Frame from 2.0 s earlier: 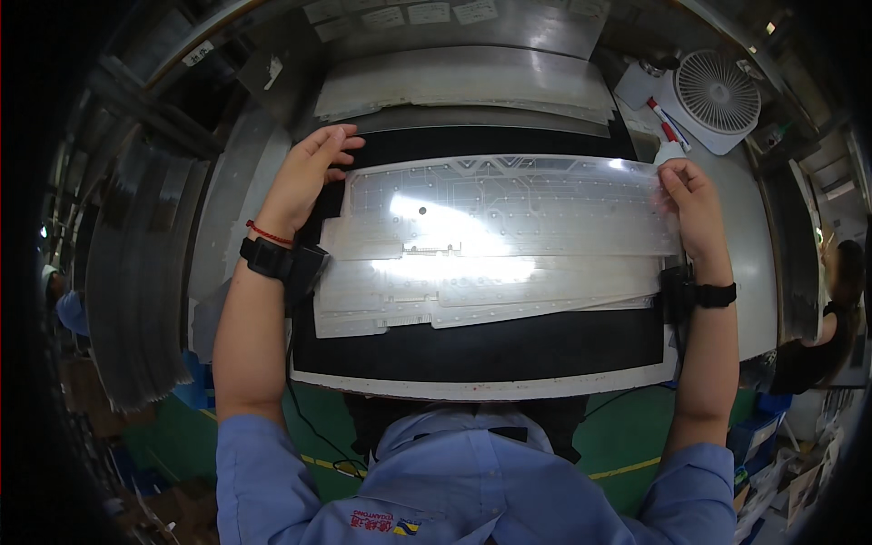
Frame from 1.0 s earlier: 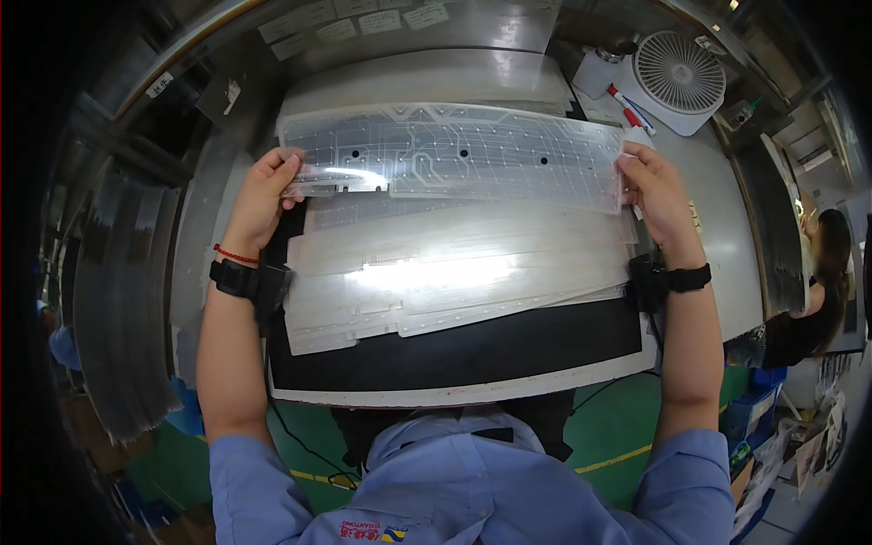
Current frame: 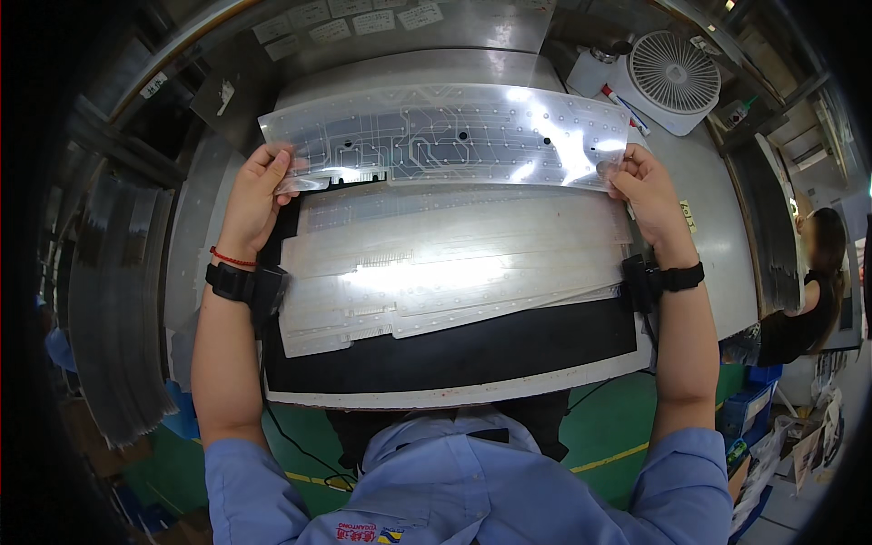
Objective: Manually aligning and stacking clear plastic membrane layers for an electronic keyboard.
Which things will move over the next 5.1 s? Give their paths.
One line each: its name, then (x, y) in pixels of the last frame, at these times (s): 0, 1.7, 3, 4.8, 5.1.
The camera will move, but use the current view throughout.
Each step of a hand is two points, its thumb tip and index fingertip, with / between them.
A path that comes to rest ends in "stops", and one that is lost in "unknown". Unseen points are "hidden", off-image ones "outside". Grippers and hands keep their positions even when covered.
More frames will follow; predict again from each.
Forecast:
clear keyboard membrane sheet: (447, 135) (447, 129) (431, 140) (461, 167) (458, 190)
right hand: (608, 170)/(605, 161) (614, 167)/(613, 146) (622, 159)/(616, 150) (632, 151)/(629, 138) (622, 155)/(619, 146)

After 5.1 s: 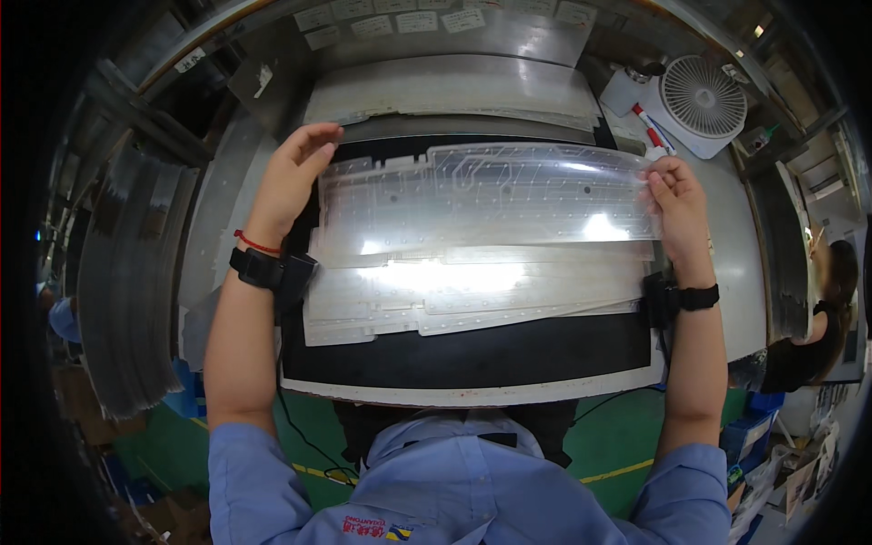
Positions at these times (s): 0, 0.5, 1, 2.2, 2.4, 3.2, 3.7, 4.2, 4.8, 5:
clear keyboard membrane sheet: (490, 195) (504, 208) (501, 211) (501, 210) (498, 212) (495, 194) (469, 176) (457, 87) stops
left hand: (332, 152)/(342, 131) (405, 198)/(409, 163) (399, 201)/(403, 172) (409, 196)/(406, 173) (379, 157)/(386, 154) (338, 167)/(349, 162) (324, 146)/(335, 152) (298, 133)/(306, 123) (327, 145)/(336, 137) (342, 165)/(349, 156)
right hand: (652, 174)/(649, 165) (644, 177)/(642, 168) (642, 177)/(639, 168) (642, 176)/(638, 164) (643, 177)/(639, 165) (656, 175)/(651, 156) (669, 169)/(655, 170) (640, 184)/(632, 172) (639, 181)/(632, 181) (639, 181)/(631, 180)

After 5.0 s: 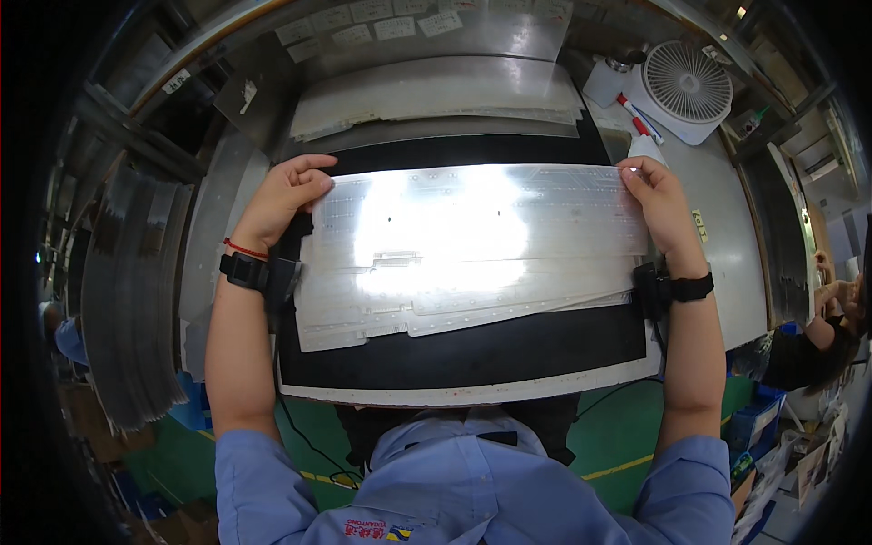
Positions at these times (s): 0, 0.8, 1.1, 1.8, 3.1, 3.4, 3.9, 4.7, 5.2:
clear keyboard membrane sheet: (477, 211) (468, 209) (470, 206) (467, 205) (467, 204) (466, 205) (467, 190) (467, 156) (459, 185)
left hand: (328, 175)/(335, 165) (325, 171)/(332, 171) (327, 170)/(335, 168) (329, 169)/(336, 167) (329, 174)/(339, 176) (328, 174)/(339, 178) (321, 170)/(333, 168) (303, 158)/(314, 156) (319, 167)/(329, 164)
right hand: (624, 171)/(616, 171) (621, 182)/(617, 167) (590, 223)/(581, 214) (590, 227)/(574, 216) (579, 248)/(567, 213) (579, 249)/(568, 218) (655, 157)/(648, 167) (644, 161)/(644, 135) (577, 254)/(569, 199)

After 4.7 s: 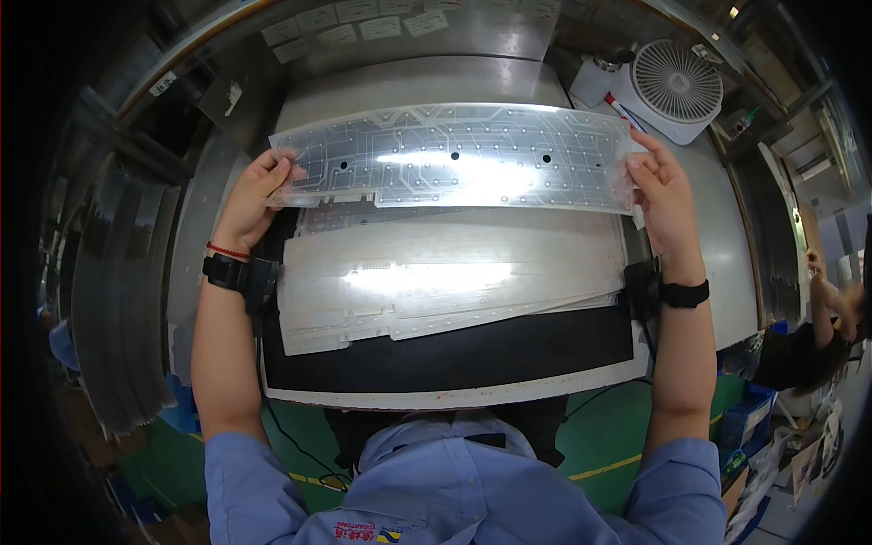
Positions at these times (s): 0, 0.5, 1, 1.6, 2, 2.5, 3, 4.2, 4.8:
clear keyboard membrane sheet: (450, 157) (443, 186) (441, 187) (447, 166) (449, 149) (454, 152) (460, 164) (462, 146) (454, 152)
left hand: (286, 160)/(297, 158) (301, 169)/(311, 166) (302, 167)/(312, 165) (285, 162)/(296, 160) (281, 159)/(291, 155) (282, 158)/(295, 155) (284, 163)/(291, 153) stops
right hand: (629, 160)/(629, 134) (560, 255)/(553, 200) (559, 259)/(544, 219) (658, 149)/(653, 156) (655, 150)/(651, 141) (636, 157)/(622, 150) (644, 166)/(638, 158) (653, 169)/(642, 156) (636, 163)/(635, 139)

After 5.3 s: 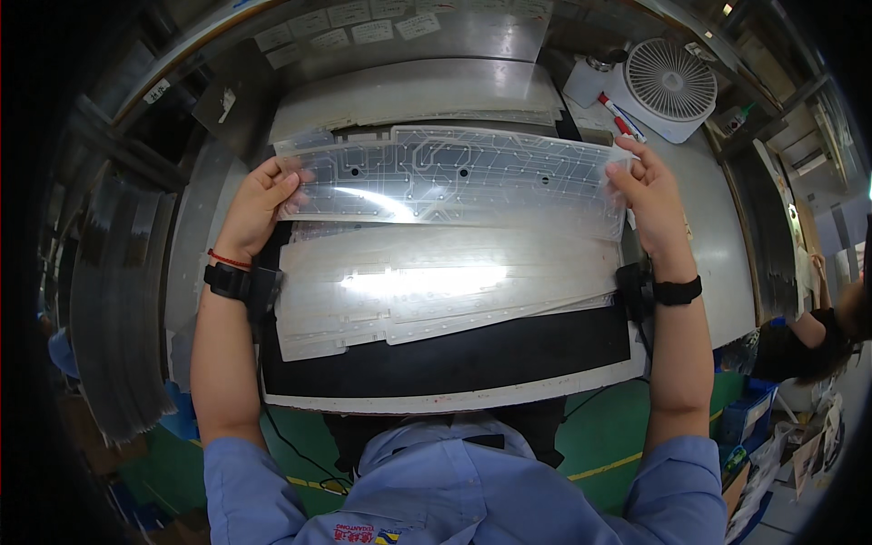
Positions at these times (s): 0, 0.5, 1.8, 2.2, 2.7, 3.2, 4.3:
clear keyboard membrane sheet: (456, 176) (448, 174) (451, 183) (452, 183) (447, 180) (447, 182) (445, 154)
right hand: (611, 166)/(614, 143) (635, 157)/(626, 143) (608, 184)/(610, 151) (611, 186)/(609, 153) (618, 180)/(616, 150) (615, 184)/(614, 152) (624, 165)/(616, 169)

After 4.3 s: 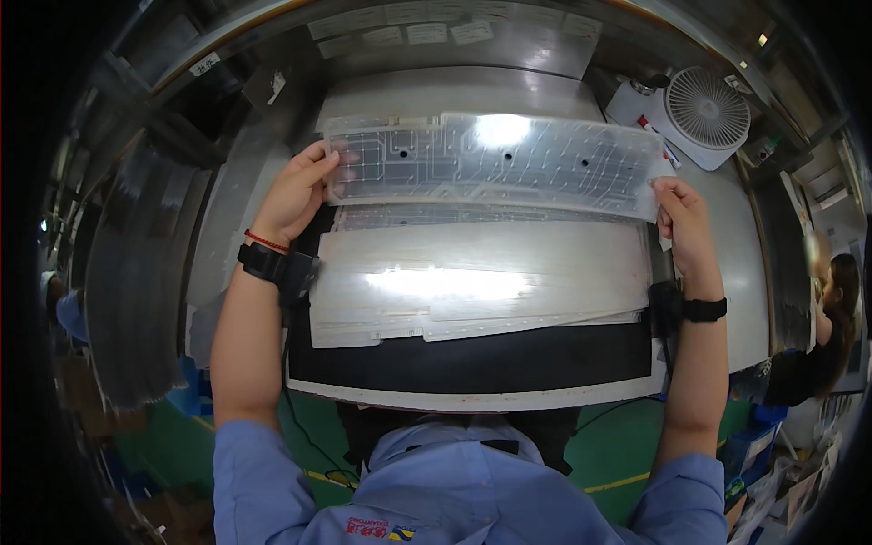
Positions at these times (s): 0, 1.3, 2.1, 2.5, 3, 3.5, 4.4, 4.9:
clear keyboard membrane sheet: (493, 161) (478, 100) stops
clear keyboard membrane sheet: (485, 245) (485, 245) (500, 211) (495, 210) (493, 213) (495, 214) (488, 148) (493, 150)
left hand: (336, 153)/(350, 148) (314, 142)/(327, 136) (354, 176)/(366, 176) (354, 173)/(364, 175) (351, 171)/(366, 176) (356, 183)/(369, 186) (328, 155)/(340, 151) (332, 155)/(343, 151)
right hand: (659, 187)/(652, 190) (639, 207)/(638, 187) (651, 196)/(651, 174) (607, 254)/(600, 233) (606, 252)/(604, 240) (605, 254)/(604, 240) (647, 196)/(642, 180) (644, 198)/(643, 184)

